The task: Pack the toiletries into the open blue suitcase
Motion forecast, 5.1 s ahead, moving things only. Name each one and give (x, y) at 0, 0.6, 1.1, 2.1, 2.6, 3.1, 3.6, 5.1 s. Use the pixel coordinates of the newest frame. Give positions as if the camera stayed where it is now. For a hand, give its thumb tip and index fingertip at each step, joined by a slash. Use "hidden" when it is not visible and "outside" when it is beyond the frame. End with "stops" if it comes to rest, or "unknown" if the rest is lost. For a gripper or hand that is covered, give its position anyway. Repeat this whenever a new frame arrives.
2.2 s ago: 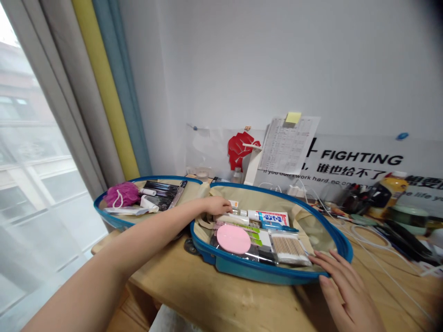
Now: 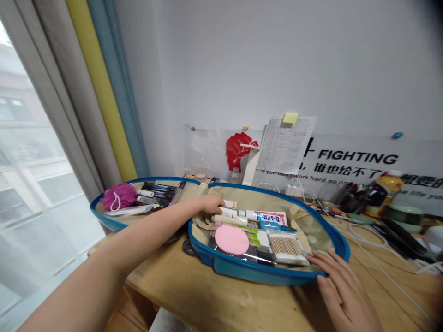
small white bottle: (146, 193) (146, 193) (146, 193) (146, 193) (146, 193) (146, 193) (148, 194) (229, 203)
left hand: (220, 213)/(223, 211) (204, 178)/(206, 180) (142, 201)/(150, 196) (224, 201)/(228, 196) (222, 210)/(227, 205) (223, 195)/(227, 196) (149, 188)/(155, 182) (222, 204)/(228, 202)

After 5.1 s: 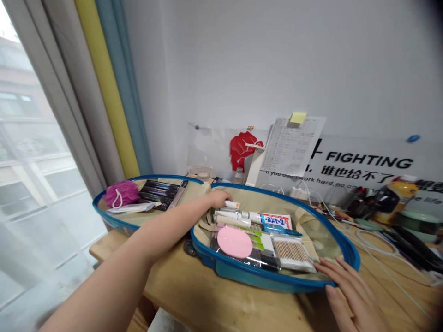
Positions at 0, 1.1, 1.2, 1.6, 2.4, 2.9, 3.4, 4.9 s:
magenta bath pouf: (121, 195) (121, 195) (121, 195) (121, 195) (121, 195) (121, 195) (121, 197) (293, 218)
flat white packet: (132, 208) (142, 207) (144, 199) (176, 166) (264, 226) stops
left hand: (224, 205)/(231, 202) (143, 211)/(144, 205) (143, 206)/(142, 205) (177, 177)/(175, 185) (244, 224)/(266, 224) (193, 183)/(206, 173) (141, 195)/(140, 190) (206, 177)/(211, 177)

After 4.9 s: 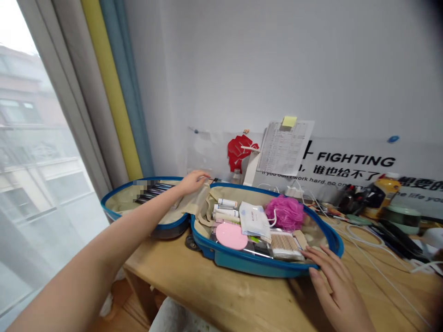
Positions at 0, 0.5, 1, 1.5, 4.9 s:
pack of dark toothbrushes: (155, 192) (165, 194) (168, 188) (227, 215) (255, 223)
left hand: (205, 177)/(210, 178) (155, 210)/(165, 191) (160, 196)/(165, 187) (204, 209)/(220, 206) (213, 237)/(211, 243)
right hand: (311, 269)/(302, 253) (310, 269)/(302, 254) (311, 269)/(302, 253) (310, 268)/(300, 251) outside/(402, 303)

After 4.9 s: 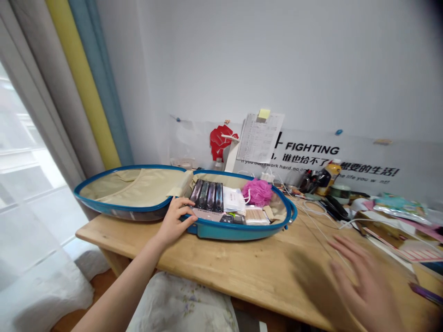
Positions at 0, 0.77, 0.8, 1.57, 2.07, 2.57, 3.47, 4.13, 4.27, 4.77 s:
blue suitcase: (188, 203) (207, 203) (207, 203) (210, 201) stops
pack of dark toothbrushes: (208, 199) (208, 199) (208, 199) (231, 196) (237, 199) (233, 164) (161, 189) (158, 188) stops
flat white packet: (234, 200) (234, 200) (234, 200) (234, 200) (234, 200) (234, 200) (234, 200) (234, 200) (234, 200) (239, 192)
left hand: (196, 213)/(194, 219) (234, 224)/(237, 219) (235, 224)/(238, 219) (146, 224)/(152, 208) (139, 225)/(145, 212) stops
right hand: (331, 262)/(325, 241) (276, 224)/(272, 221) (277, 224)/(273, 221) (248, 199)/(254, 196) (247, 197)/(254, 200) (248, 155)/(254, 162) (169, 182)/(171, 178) (237, 171)/(241, 172) (252, 183)/(256, 184) unknown

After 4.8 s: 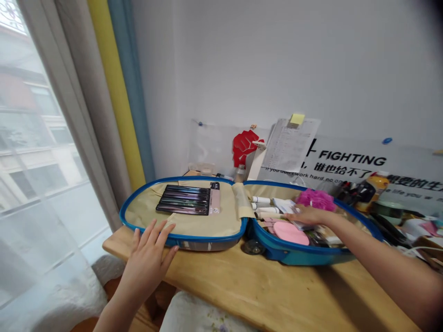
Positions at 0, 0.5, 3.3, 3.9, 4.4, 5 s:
flat white packet: (292, 206) (290, 199) (177, 225) stops
toothpaste tube: hidden hidden (288, 173) (179, 210) (171, 216) (181, 215)

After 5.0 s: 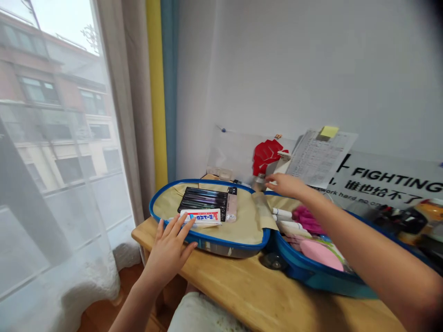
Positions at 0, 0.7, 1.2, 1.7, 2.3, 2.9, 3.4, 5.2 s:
magenta bath pouf: (308, 219) (315, 215) (239, 176) (168, 203) (172, 202) stops
round pink sponge: (321, 255) (321, 255) (321, 255) (321, 255) (321, 255) (321, 255) (336, 254) (235, 234)
left hand: (191, 239)/(195, 219) (192, 240)/(194, 223) (192, 241)/(194, 223) (191, 239)/(193, 223) (192, 241)/(190, 218) (193, 241)/(191, 222) (193, 241)/(191, 222) (200, 244)/(200, 231)
right hand: (264, 186)/(266, 183) (314, 202)/(316, 202) (242, 178)/(245, 175) (174, 206)/(176, 201) (237, 180)/(236, 181) (322, 211)/(324, 212) (330, 262)/(311, 239) (229, 235)/(220, 233)

